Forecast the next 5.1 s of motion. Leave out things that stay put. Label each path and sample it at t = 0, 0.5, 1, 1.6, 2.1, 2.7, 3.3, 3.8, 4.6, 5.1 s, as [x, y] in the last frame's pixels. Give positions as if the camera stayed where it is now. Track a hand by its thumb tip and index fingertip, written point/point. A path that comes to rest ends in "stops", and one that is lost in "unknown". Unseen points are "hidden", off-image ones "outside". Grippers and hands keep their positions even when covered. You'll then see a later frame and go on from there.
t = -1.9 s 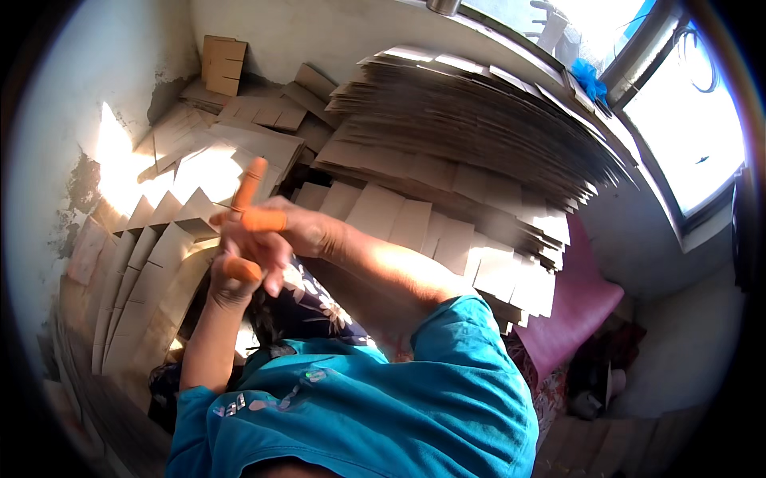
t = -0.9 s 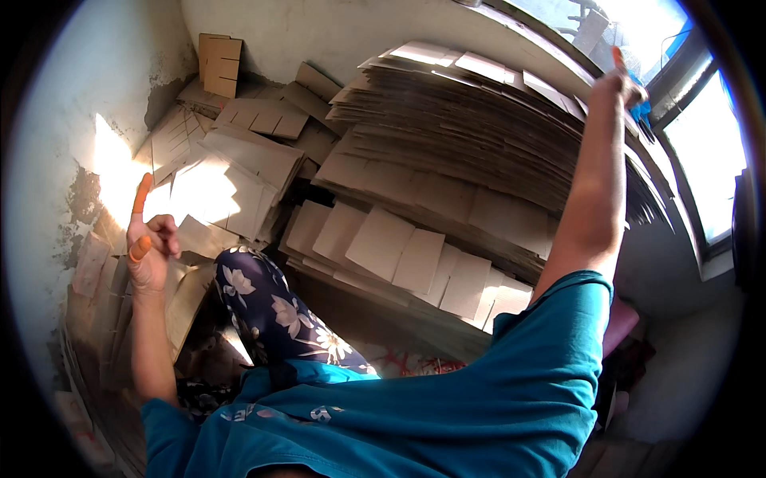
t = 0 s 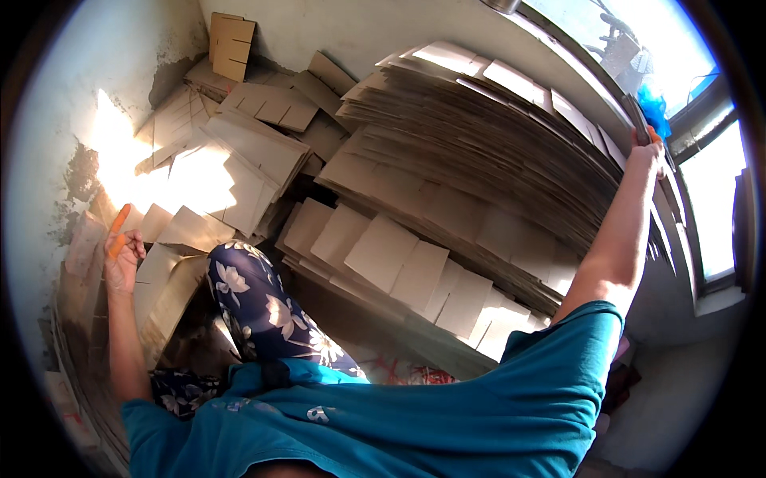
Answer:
bundle of slotted cardboard dividers: [640, 127] [644, 106] [650, 121] [138, 173] [112, 324] [102, 374] [115, 451] outside hidden hidden
thin bundle of slotted cardboard dividers: hidden hidden hidden hidden hidden [85, 319] [104, 348] [120, 367] [113, 374] [107, 359]
left hand: [120, 232]/[128, 207] [118, 253]/[132, 222] [126, 257]/[143, 231] [111, 311]/[131, 267] [132, 399]/[123, 379] [134, 441]/[126, 429] outside unknown
right hand: [654, 134]/[651, 132] [668, 109]/[655, 98] [671, 132]/[661, 115] [199, 273]/[216, 202] [148, 374]/[139, 349] [120, 334]/[117, 322] [139, 352]/[133, 337] [147, 363]/[141, 352] [144, 371]/[132, 357] [152, 339]/[153, 339]

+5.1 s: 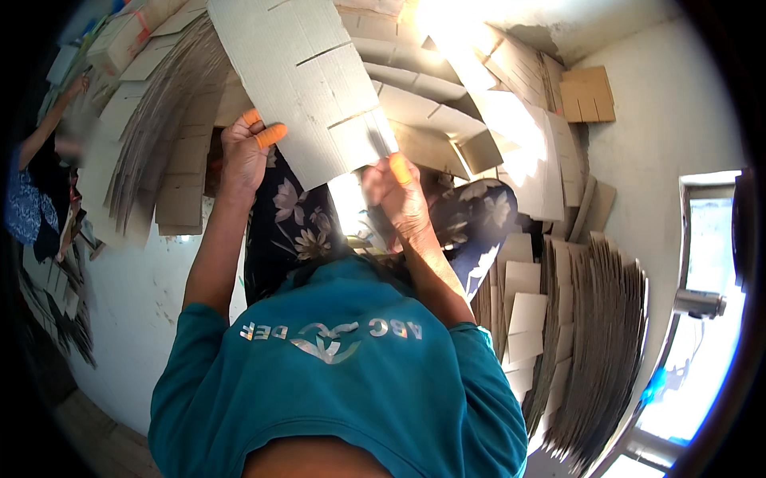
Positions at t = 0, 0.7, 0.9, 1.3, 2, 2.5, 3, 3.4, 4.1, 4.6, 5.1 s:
thin bundle of slotted cardboard dividers: [302, 78] [332, 76] [482, 103] [544, 254] [446, 269] [453, 261] [465, 263] hidden hidden hidden hidden
left hand: [281, 128]/[278, 105] [316, 146]/[316, 128] [315, 133]/[319, 118] [277, 126]/[282, 117] [271, 123]/[275, 113] [272, 125]/[275, 114] [276, 127]/[279, 116] [292, 130]/[294, 121] [298, 131]/[299, 123] [298, 131]/[300, 122] [304, 128]/[304, 120]
right hand: [395, 154]/[377, 147] [385, 174]/[376, 168] [492, 184]/[481, 175] [512, 329]/[510, 321] [440, 311]/[438, 308] [444, 302]/[438, 307] [460, 277]/[454, 286] [465, 261]/[464, 258] [533, 183]/[536, 184] [541, 179]/[544, 181] [567, 173]/[570, 172]

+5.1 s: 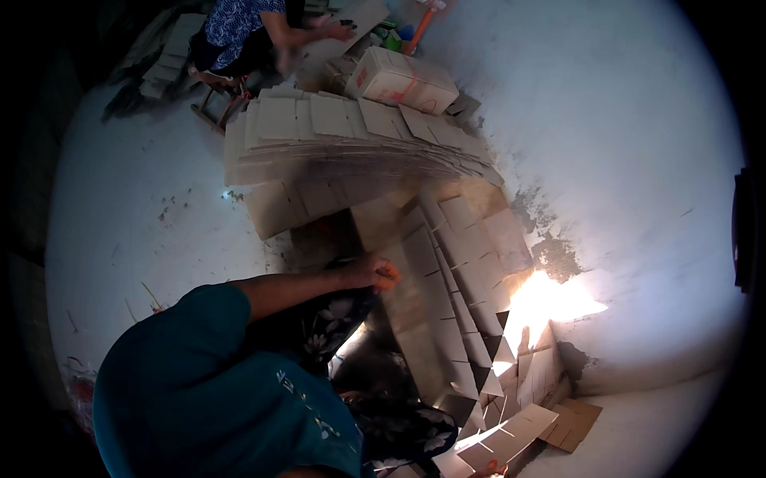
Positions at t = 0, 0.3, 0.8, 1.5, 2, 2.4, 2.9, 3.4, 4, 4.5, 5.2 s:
cardboard partition grid: [455, 287] [455, 287] [455, 287] [455, 287] [455, 287] [455, 287] [423, 288] [426, 285] [430, 281] [432, 290] [430, 294]
short slotted cardboard divider: [509, 439] [555, 423] [561, 366] [551, 376] [547, 374] [526, 354] [503, 344] [500, 345] [494, 336] [479, 333] [477, 337]
left hand: [389, 285]/[393, 279] [390, 286]/[394, 281] [392, 287]/[397, 281] [393, 286]/[394, 283] [385, 286]/[392, 278] [422, 298]/[438, 287] [435, 310]/[436, 308] [431, 324]/[440, 319] [451, 290]/[457, 289] [465, 283]/[475, 278] [465, 266]/[478, 260]
right hand: [499, 460]/[501, 461] [537, 454]/[546, 453] [535, 422]/[557, 408] [525, 421]/[546, 408] [524, 428]/[545, 419] [510, 406]/[533, 393] [494, 384]/[519, 370] [489, 382]/[513, 370] [472, 381]/[496, 370] [457, 380]/[483, 360] [470, 394]/[484, 385]

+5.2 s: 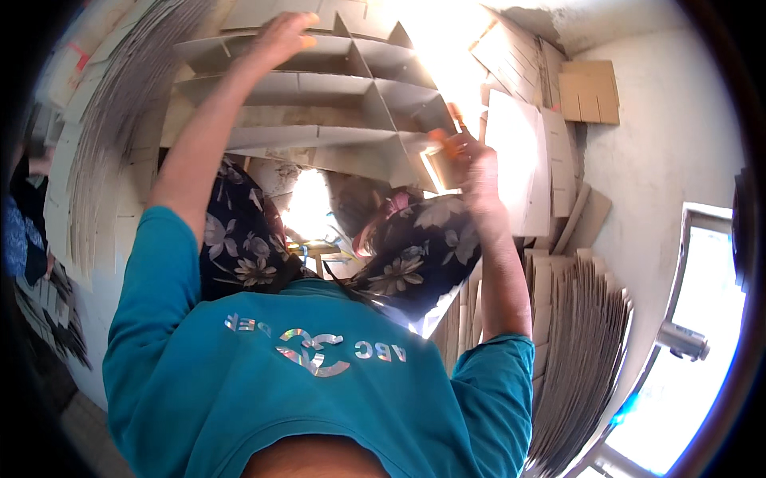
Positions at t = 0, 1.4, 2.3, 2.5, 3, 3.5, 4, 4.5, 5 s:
cardboard partition grid: [317, 90] [323, 94] [286, 92] [287, 91] [290, 87] [309, 90] [324, 94] stops
short slotted cardboard divider: hidden [544, 150] [342, 55] [330, 61] [321, 74] [311, 91] stops
short slotted cardboard divider: hidden hidden hidden hidden hidden hidden [509, 165] [517, 165] [569, 143]
left hand: [306, 36]/[313, 17] [234, 97]/[234, 75] [289, 125]/[290, 119] [290, 123]/[292, 117] [293, 122]/[295, 112] [283, 124]/[287, 104] [249, 125]/[248, 92] [252, 121]/[249, 91] [224, 121]/[217, 94]
right hand: [454, 149]/[460, 125] [562, 187]/[559, 197] [390, 111]/[403, 65] [375, 109]/[385, 64] [357, 108]/[351, 71] [392, 115]/[402, 88] [503, 207]/[534, 207] [537, 199]/[541, 213] [574, 183]/[569, 191]

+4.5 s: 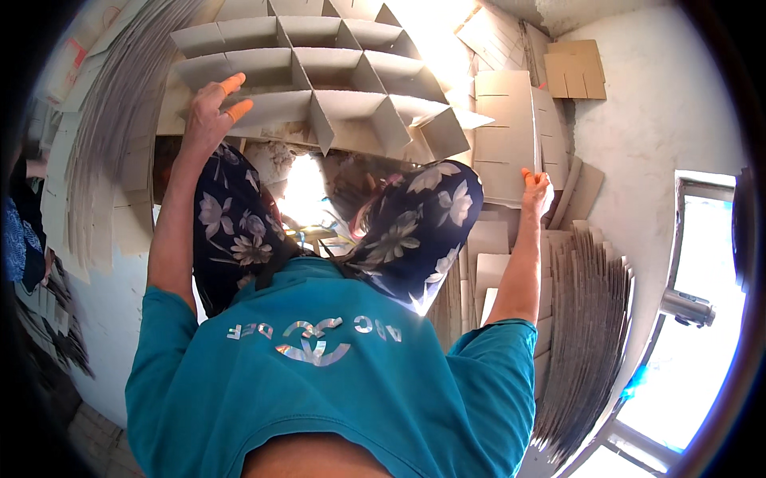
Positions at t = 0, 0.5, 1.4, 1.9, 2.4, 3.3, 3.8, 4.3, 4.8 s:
cardboard partition grid: [311, 74] [311, 74] [252, 91] [285, 71] [300, 69] [306, 79] [184, 5] [94, 82] [91, 92]
short slotted cardboard divider: [371, 78] [371, 78] hidden hidden [363, 62] hidden hidden hidden hidden
short slotted cardboard divider: [300, 74] [300, 74] hidden hidden [322, 63] hidden hidden hidden hidden
short slotted cardboard divider: [505, 137] [553, 111] [244, 45] [236, 52] [240, 70] hidden hidden hidden hidden
left hand: [244, 104]/[241, 75] [218, 105]/[211, 79] [227, 105]/[225, 97] [232, 102]/[229, 93] [234, 97]/[233, 87] [264, 71]/[274, 57] [160, 39]/[162, 19] [86, 99]/[72, 87] [164, 96]/[159, 67]
right hand: [528, 169]/[533, 183] [563, 148]/[559, 157] [289, 67]/[290, 30] [273, 73]/[271, 42] [265, 106]/[262, 77] [345, 100]/[343, 86] [459, 66]/[466, 47] [511, 174]/[524, 174] [491, 178]/[526, 166]

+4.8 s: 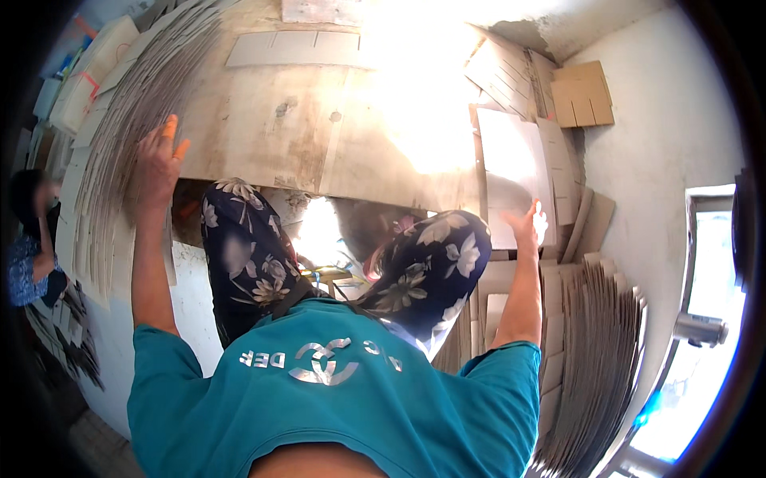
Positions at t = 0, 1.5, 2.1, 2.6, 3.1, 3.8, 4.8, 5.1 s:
short slotted cardboard divider: [516, 173] [499, 57] [471, 78] [477, 75] [477, 72] [469, 75] [479, 65] [472, 77]
bunch of long slotted cardboard strips: [323, 49] [323, 49] [326, 45] [337, 64] [331, 59] [324, 67] [340, 63] [352, 66]
left hand: [181, 140]/[175, 112] [328, 89]/[328, 72] [369, 70]/[373, 31] [366, 59]/[377, 35] [363, 83]/[367, 68] [372, 89]/[363, 65] [377, 84]/[390, 71] [371, 86]/[387, 69]
right hand: [504, 217]/[539, 202] [506, 98]/[518, 88] [494, 115]/[504, 110] [504, 118]/[500, 130] [503, 115]/[496, 126] [497, 111]/[507, 106] [459, 119]/[466, 116] [454, 121]/[461, 119]

